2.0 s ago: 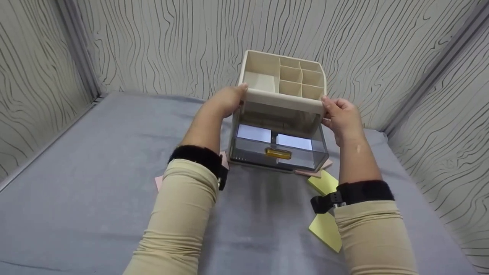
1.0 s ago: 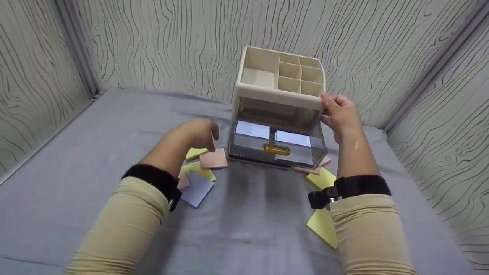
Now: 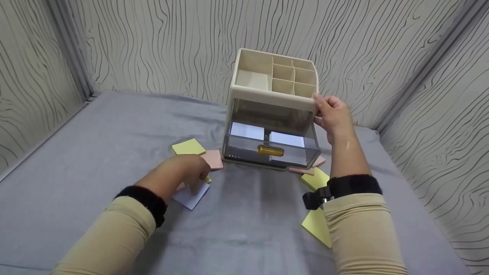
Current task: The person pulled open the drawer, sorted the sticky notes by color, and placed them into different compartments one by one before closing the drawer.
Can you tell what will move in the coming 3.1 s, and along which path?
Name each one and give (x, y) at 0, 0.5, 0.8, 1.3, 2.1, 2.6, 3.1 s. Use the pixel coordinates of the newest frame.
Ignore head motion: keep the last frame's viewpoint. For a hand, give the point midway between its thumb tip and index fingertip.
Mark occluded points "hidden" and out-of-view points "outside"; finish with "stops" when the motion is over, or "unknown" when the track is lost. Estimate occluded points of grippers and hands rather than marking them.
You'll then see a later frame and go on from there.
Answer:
blue sticky note pad: (191, 195) (191, 195) (191, 194) (192, 187) (190, 153) (192, 121) hidden
left hand: (204, 194) (205, 196) (205, 195) (206, 184) (203, 148) (204, 110) unknown

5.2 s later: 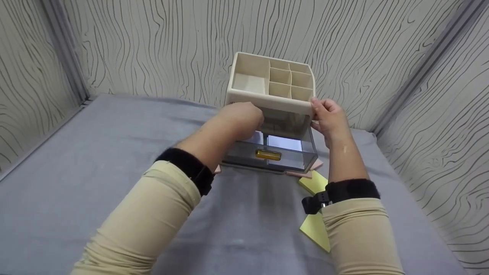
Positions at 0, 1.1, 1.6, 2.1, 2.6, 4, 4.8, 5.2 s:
blue sticky note pad: (251, 138) (241, 129) (241, 129) (241, 129) (241, 129) hidden hidden hidden
translucent gray drawer with gold handle: (268, 148) (269, 148) (269, 148) (269, 145) (270, 134) (268, 118) stops
left hand: (256, 135) (282, 156) (279, 162) (280, 156) (282, 146) (278, 122) (280, 143) (273, 156)

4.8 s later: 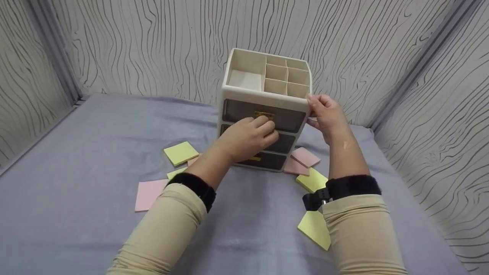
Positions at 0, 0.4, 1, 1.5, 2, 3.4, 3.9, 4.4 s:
translucent gray drawer with gold handle: (272, 143) (260, 138) (259, 139) (257, 149) (257, 155) (257, 167) stops
left hand: (277, 141) (270, 154) (267, 147) (267, 153) (267, 163) (268, 182) (257, 182) (203, 164)

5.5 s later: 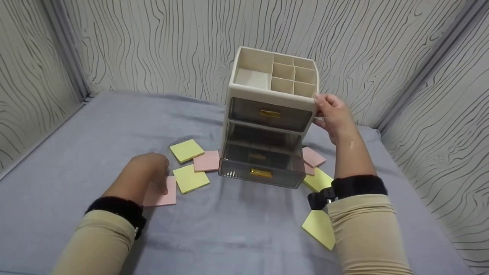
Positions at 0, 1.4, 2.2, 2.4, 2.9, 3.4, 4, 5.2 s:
pink sticky note pad: (160, 191) (191, 143) (245, 122) (250, 135) (245, 152) (246, 155) (246, 157) (240, 157)
left hand: (170, 192) (195, 139) (247, 119) (255, 131) (253, 149) (250, 153) (252, 157) (250, 140)

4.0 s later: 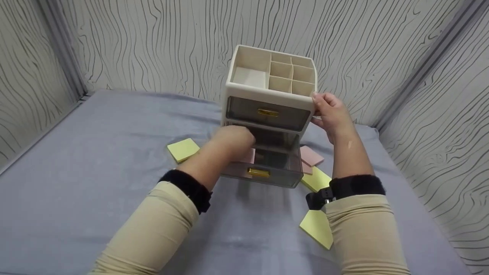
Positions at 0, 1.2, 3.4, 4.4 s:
pink sticky note pad: (206, 161) (206, 161) hidden (195, 140)
left hand: (249, 156) (248, 139) unknown

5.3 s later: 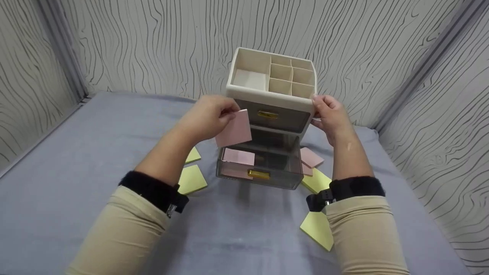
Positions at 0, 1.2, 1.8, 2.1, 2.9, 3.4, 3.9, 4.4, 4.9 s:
pink sticky note pad: (233, 128) (242, 154) (246, 156) (245, 158) (239, 156) stops
left hand: (242, 121) (253, 152) (251, 157) (253, 158) (262, 131) (240, 85) (238, 86) stops

